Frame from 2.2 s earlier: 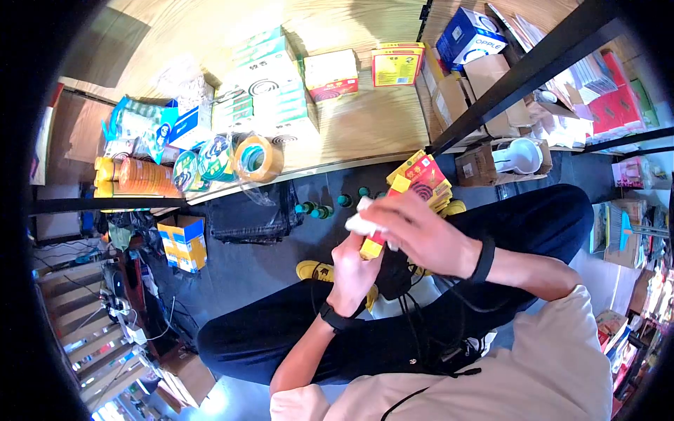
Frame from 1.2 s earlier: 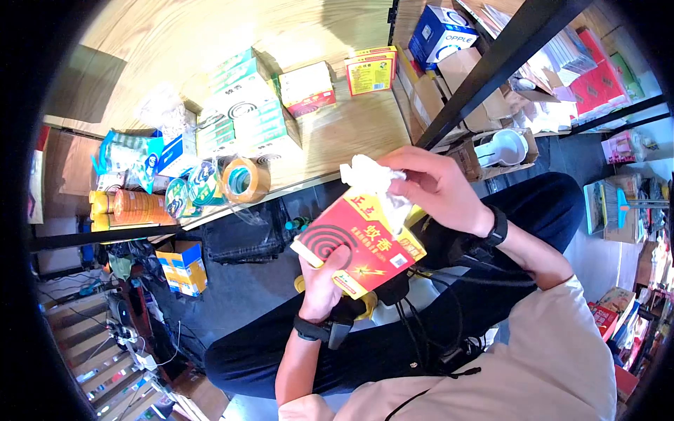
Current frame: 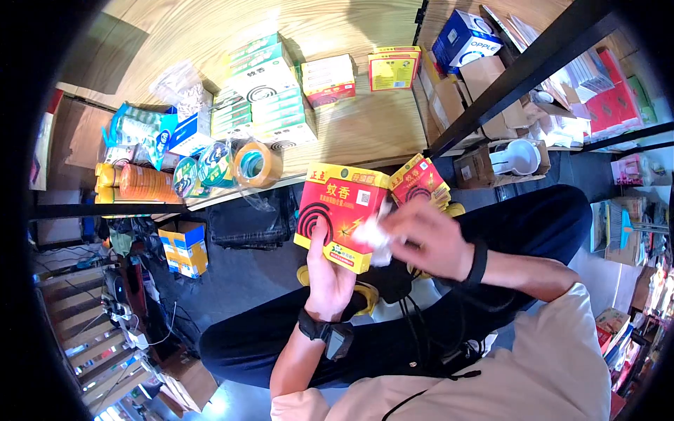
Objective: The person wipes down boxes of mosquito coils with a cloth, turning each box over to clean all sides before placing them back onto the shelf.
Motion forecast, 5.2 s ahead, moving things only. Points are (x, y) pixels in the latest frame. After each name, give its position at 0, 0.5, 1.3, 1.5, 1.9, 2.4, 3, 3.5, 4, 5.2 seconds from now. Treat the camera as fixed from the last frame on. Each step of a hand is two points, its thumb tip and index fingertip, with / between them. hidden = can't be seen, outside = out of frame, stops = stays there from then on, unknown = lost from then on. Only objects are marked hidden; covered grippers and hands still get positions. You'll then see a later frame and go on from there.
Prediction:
white cloth: (372, 237) (359, 270) (364, 215) (365, 212) (363, 249) (392, 206) (429, 166) (401, 226) (362, 253) (422, 173)
red and yellow mosquito coil box: (341, 216) (339, 211) (377, 215) (382, 222) (374, 207) (377, 201) (368, 219) (339, 214) (362, 199) (336, 207)
left hand: (314, 218)/(339, 205) (322, 217)/(334, 208) (322, 225)/(356, 200) (327, 232)/(359, 207) (319, 228)/(325, 192) (334, 220)/(332, 194) (334, 220)/(344, 205) (310, 213)/(322, 199) (329, 221)/(334, 196) (290, 216)/(305, 194)
right hand: (392, 239)/(384, 229) (387, 272)/(369, 261) (383, 221)/(379, 207) (390, 217)/(381, 204) (381, 257)/(373, 230) (398, 232)/(396, 190) (438, 154)/(415, 152) (409, 229)/(406, 212) (381, 263)/(369, 255) (430, 161)/(417, 156)

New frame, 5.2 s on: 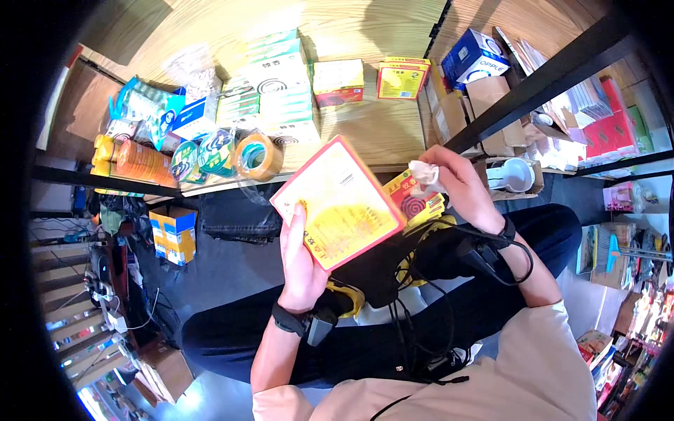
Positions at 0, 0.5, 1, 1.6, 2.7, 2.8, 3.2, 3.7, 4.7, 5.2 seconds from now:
white cloth: (424, 178) (386, 219) (376, 257) hidden hidden (401, 142) hidden hidden (407, 214) (381, 186)
red and yellow mosquito coil box: (338, 203) (311, 270) (358, 277) (427, 147) (400, 199) (400, 199) (400, 199) (400, 199) hidden hidden
red and yellow mosquito coil box: (401, 82) (401, 82) (401, 82) (401, 82) (401, 82) (401, 82) (401, 82) (397, 79) (372, 217) (376, 214)
left hand: (294, 206)/(310, 187) (303, 230)/(346, 237) (316, 232)/(347, 238) (385, 242)/(384, 223) (404, 279)/(397, 268) (403, 276)/(396, 266) (395, 270)/(390, 262) (392, 269)/(387, 260) (362, 233)/(348, 203) (365, 237)/(354, 205)
right hand: (434, 168)/(421, 162) (381, 237)/(374, 214) (393, 329)/(360, 223) (412, 183)/(433, 113) (413, 173)/(397, 164) (406, 139)/(400, 133) (399, 93)/(399, 61) (403, 84)/(401, 73) (414, 208)/(374, 181) (410, 205)/(383, 172)

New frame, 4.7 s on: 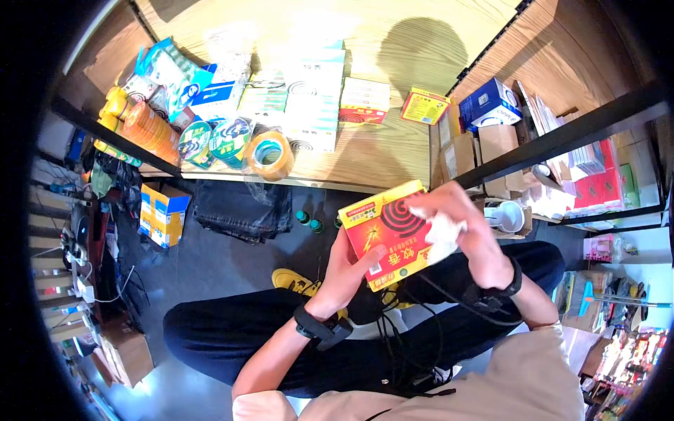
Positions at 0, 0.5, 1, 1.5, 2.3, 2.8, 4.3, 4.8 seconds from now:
white cloth: (442, 232) (412, 205) (398, 186) (407, 215) (422, 216) (436, 194) (453, 187) (454, 187)
red and yellow mosquito coil box: (386, 234) (386, 232) (387, 238) (379, 250) (344, 209) (371, 218) (371, 217) (368, 206)
left hand: (382, 246)/(370, 216) (385, 250)/(375, 219) (396, 266)/(387, 228) (394, 263)/(386, 231) (342, 223)/(335, 200) (350, 231)/(351, 198) (336, 219)/(349, 204) (348, 223)/(361, 208)
right hand: (448, 228)/(419, 199) (433, 226)/(417, 193) (408, 224)/(401, 203) (417, 230)/(413, 207) (423, 218)/(429, 200) (437, 196)/(429, 174) (437, 201)/(439, 187) (440, 196)/(443, 181)

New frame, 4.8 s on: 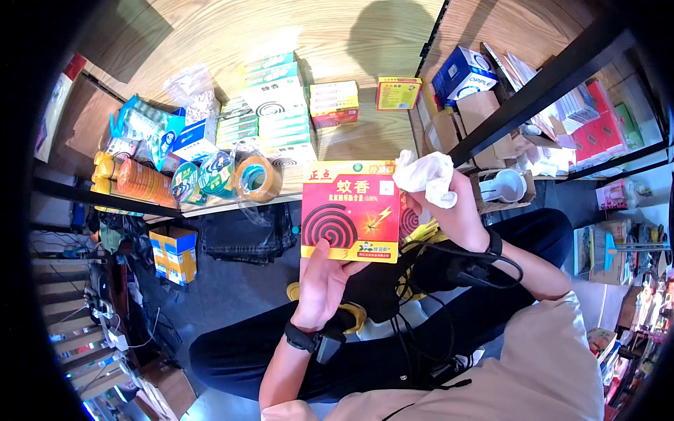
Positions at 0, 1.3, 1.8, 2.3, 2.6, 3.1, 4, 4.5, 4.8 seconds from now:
white cloth: (425, 176) (390, 278) (385, 212) (371, 239) (364, 282) (368, 233) (375, 212) (356, 244) (359, 239)
red and yellow mosquito coil box: (351, 210) (347, 259) (368, 263) (354, 257) (344, 250) (342, 246) (341, 222) (383, 231) (391, 231)
left hand: (323, 237)/(336, 218) (335, 245)/(349, 223) (326, 244)/(370, 228) (301, 236)/(353, 216) (292, 233)/(343, 213) (287, 240)/(336, 213) (328, 239)/(333, 217) (373, 264)/(367, 237) (384, 269)/(375, 240)
right hand: (412, 188)/(412, 172) (381, 288)/(364, 251) (394, 226)/(391, 200) (379, 259)/(362, 241) (383, 295)/(366, 288) (383, 268)/(372, 239) (392, 230)/(378, 215) (379, 269)/(363, 263) (380, 265)/(364, 254)

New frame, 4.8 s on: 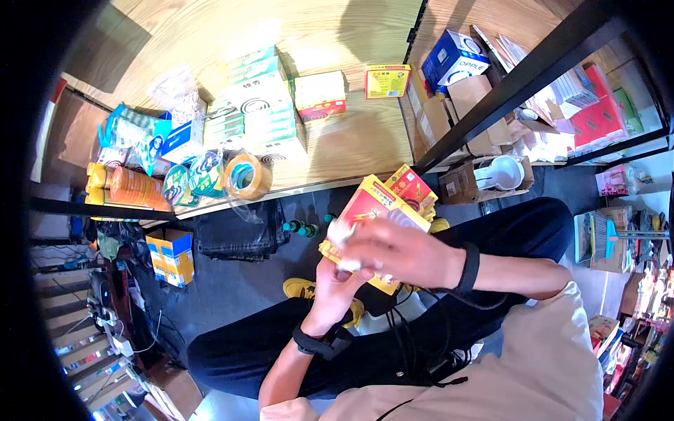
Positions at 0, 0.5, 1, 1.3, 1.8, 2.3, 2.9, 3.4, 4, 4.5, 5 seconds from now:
white cloth: (342, 238) (425, 167) hidden hidden hidden hidden hidden hidden (423, 124) (390, 205) (396, 195)
red and yellow mosquito coil box: (375, 227) (339, 233) (361, 265) (367, 250) (389, 179) (397, 197) (408, 187) stops
red and yellow mosquito coil box: (386, 82) (386, 82) (386, 82) (386, 82) (386, 82) (386, 82) (386, 82) (383, 86) (383, 144) (338, 220) (358, 237)
left hand: (371, 267)/(362, 237) (315, 233)/(314, 218) (327, 231)/(348, 228) (327, 231)/(353, 231) (329, 238)/(350, 241) (332, 241)/(354, 249) (347, 254)/(356, 253) (345, 253)/(353, 252) (348, 251)/(310, 218) (334, 247)/(312, 237) (359, 251)/(343, 237)
right hand: (365, 264)/(348, 253) (434, 159)/(417, 158) (376, 303)/(352, 223) (377, 286)/(363, 207) (384, 204)/(407, 148) (394, 212)/(413, 167) (388, 88)/(384, 69) (390, 75)/(388, 71) (399, 130)/(402, 111) (399, 206)/(370, 178) (379, 233)/(356, 212)

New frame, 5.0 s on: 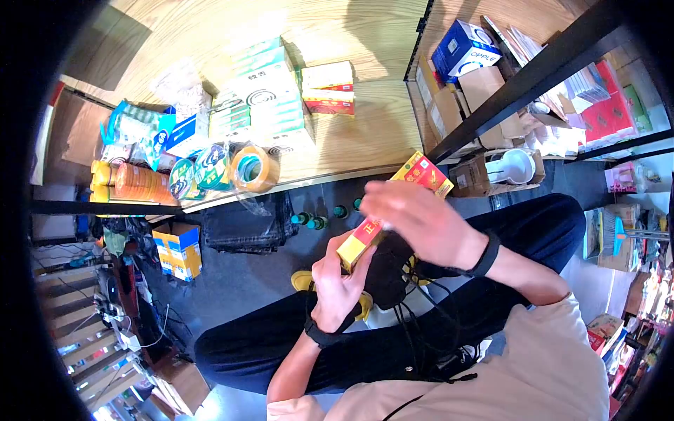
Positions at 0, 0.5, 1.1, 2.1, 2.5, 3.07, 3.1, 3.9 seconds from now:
white cloth: (410, 191) (415, 181) (418, 192) (415, 196) (408, 171) (391, 190) (393, 181) (368, 187)
red and yellow mosquito coil box: (369, 232) (367, 227) (350, 217) (349, 220) (354, 207) (340, 202) (347, 205) (369, 221)
left hand: (370, 246)/(354, 232) (357, 242)/(335, 215) (316, 228)/(316, 209) (312, 225)/(322, 205) (318, 227)/(331, 209) (297, 222)/(320, 205) (300, 223)/(326, 207) (349, 240)/(345, 219)
right hand: (392, 229)/(368, 207) (417, 168)/(394, 153) (402, 191)/(388, 173) (402, 196)/(388, 179) (404, 183)/(403, 152) (411, 198)/(388, 172) (416, 186)/(394, 158) (383, 202)/(368, 169)

